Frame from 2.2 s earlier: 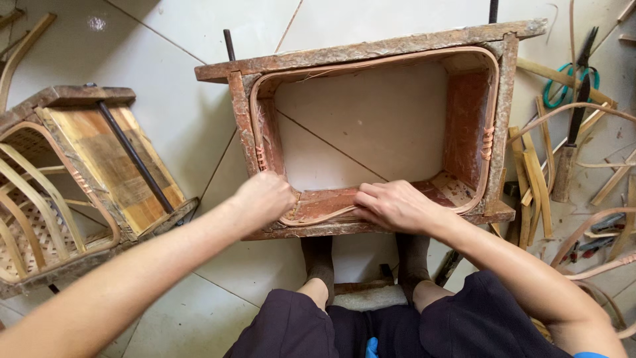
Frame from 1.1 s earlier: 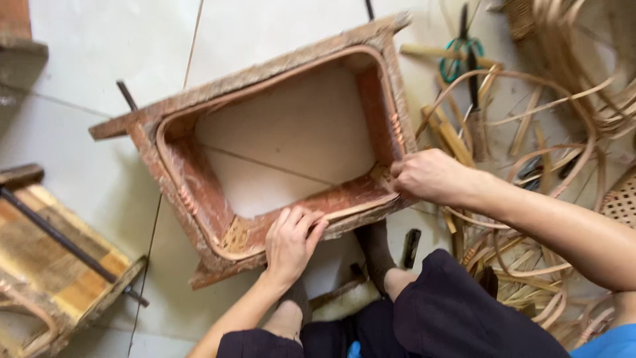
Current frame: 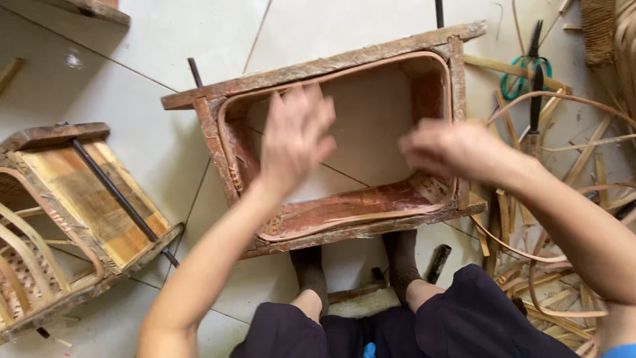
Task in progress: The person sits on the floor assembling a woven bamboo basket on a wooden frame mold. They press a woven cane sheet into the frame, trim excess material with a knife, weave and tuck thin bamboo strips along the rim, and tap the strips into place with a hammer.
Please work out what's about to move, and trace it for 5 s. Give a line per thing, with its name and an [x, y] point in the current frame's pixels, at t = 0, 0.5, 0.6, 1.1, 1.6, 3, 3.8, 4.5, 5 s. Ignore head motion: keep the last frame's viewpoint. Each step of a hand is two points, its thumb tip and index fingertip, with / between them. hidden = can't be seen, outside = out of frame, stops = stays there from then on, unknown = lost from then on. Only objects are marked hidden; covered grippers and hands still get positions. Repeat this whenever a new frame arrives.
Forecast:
rectangular wooden frame mold: [333, 144] [333, 144] [333, 144] [333, 144] [333, 144] [333, 144] [328, 127] [316, 142] [325, 145]
bamboo rim hoop with two bindings: [335, 145] [343, 147] [340, 147] [342, 144] [344, 141] [335, 146] [323, 131] [321, 142] [321, 140]
left hand: [334, 148]/[328, 111] [263, 101]/[238, 79] [233, 107]/[216, 92] [229, 103]/[225, 96] [227, 96]/[225, 93] [323, 100]/[321, 61] [207, 178]/[207, 173] [197, 167]/[189, 160] unknown
right hand: [416, 161]/[406, 147] [359, 78]/[341, 69] [331, 85]/[316, 77] [319, 83]/[312, 78] [322, 85]/[315, 80] [373, 175]/[361, 167] [465, 129]/[471, 114] [443, 131]/[444, 127] [463, 228]/[474, 212]

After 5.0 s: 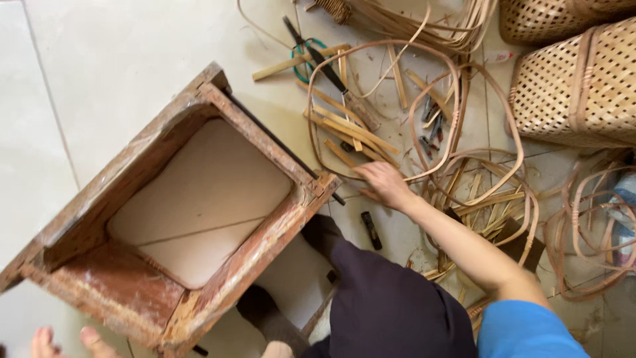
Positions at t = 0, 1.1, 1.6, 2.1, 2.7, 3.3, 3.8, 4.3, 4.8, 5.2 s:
bamboo rim hoop with pale binding: [385, 111] [141, 213] [135, 219] [155, 224] [136, 214] [138, 221] [157, 216] [156, 219] [157, 224] [158, 233]
right hand: [360, 187]/[355, 170] [257, 247]/[234, 254] [255, 260]/[248, 257] [256, 266]/[254, 262] [234, 261]/[225, 260] [233, 256]/[229, 255] [294, 168]/[270, 137] [295, 168]/[272, 147] [312, 195]/[301, 189] [309, 198]/[306, 193]

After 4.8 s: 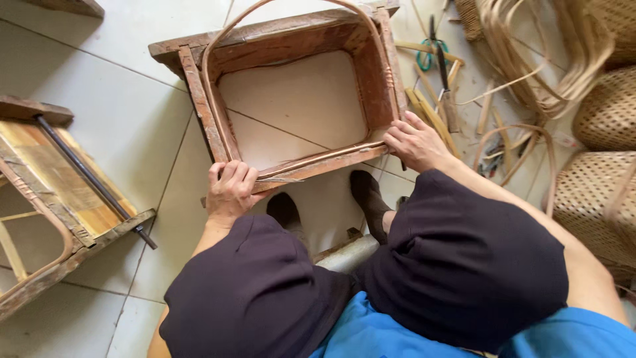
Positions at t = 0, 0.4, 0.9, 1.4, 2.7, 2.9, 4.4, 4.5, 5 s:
bamboo rim hoop with pale binding: [298, 87] [298, 90] [301, 85] [301, 86] [304, 92] [305, 90] [294, 102] stops
left hand: [271, 189]/[252, 174] [274, 188]/[255, 171] [276, 187]/[254, 172] [272, 190]/[255, 171] [208, 80]/[190, 85] [211, 77]/[190, 82] [295, 70]/[283, 63] stops
right hand: [393, 149]/[388, 139] [391, 148]/[393, 142] [336, 159]/[334, 153] [382, 165]/[366, 146] [299, 47]/[293, 48] [298, 44]/[291, 45] unknown

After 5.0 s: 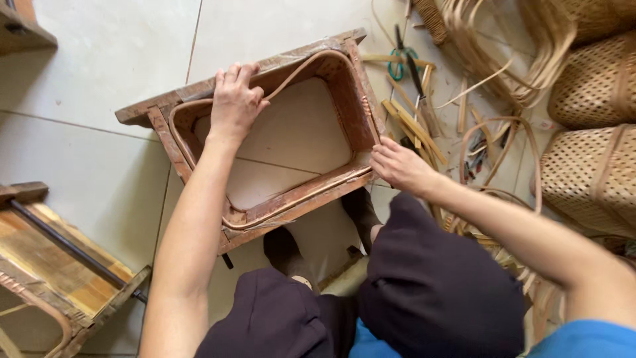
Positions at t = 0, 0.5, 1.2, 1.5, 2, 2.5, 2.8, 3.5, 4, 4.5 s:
wooden-handled knife: [422, 94] [422, 94] [422, 94] [422, 94] [422, 94] [422, 94] [422, 94] [418, 89] [365, 125] [361, 112]
left hand: [268, 106]/[257, 100] [266, 111]/[251, 110] [261, 102]/[249, 99] [264, 97]/[257, 95] [271, 95]/[256, 57] [286, 91]/[255, 72] [285, 86]/[254, 73] [291, 222]/[283, 195] [276, 224]/[262, 205] [315, 196]/[316, 173]
right hand: [380, 171]/[372, 160] [350, 78]/[335, 43] [341, 72]/[350, 63] [352, 80]/[356, 43] [319, 141]/[315, 118] [289, 209]/[288, 203] [289, 209]/[286, 202] [412, 83]/[420, 75] [345, 135]/[327, 127] [348, 114]/[345, 101]

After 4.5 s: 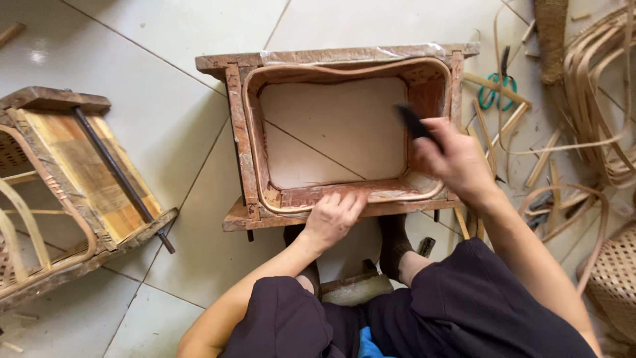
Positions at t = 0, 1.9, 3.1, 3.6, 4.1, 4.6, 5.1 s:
bamboo rim hoop with orange binding: hidden [502, 338] [502, 338] [502, 338] [555, 337] outside outside
wooden-handled knife: [442, 149] [468, 168] stops
left hand: [354, 210]/[364, 188] [291, 198]/[293, 193] unknown
right hand: [424, 142]/[426, 127] [307, 111]/[318, 95] [424, 287]/[435, 284] [429, 294]/[439, 286] outside outside outside

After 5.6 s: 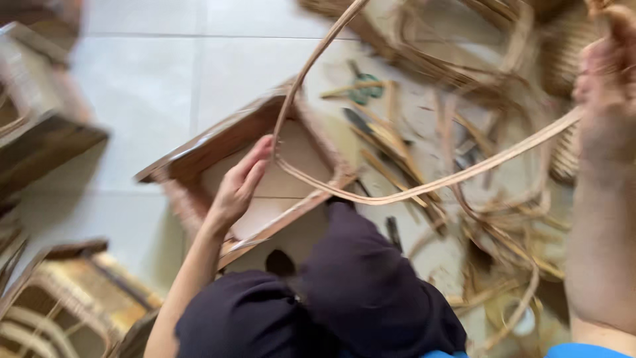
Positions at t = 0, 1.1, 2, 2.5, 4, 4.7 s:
bamboo rim hoop with orange binding: [432, 85] [276, 147] [265, 161] [266, 158] [261, 161] [271, 166]
left hand: [262, 169]/[267, 144] [241, 229]/[236, 227] [258, 251]/[235, 238] [259, 250]/[237, 239] [264, 249]/[240, 243] [191, 187]/[180, 194]
right hand: [600, 49]/[598, 28] [348, 145]/[351, 119] [348, 161]/[340, 132] [349, 179]/[340, 163] [263, 112]/[240, 105] [252, 127]/[239, 128]

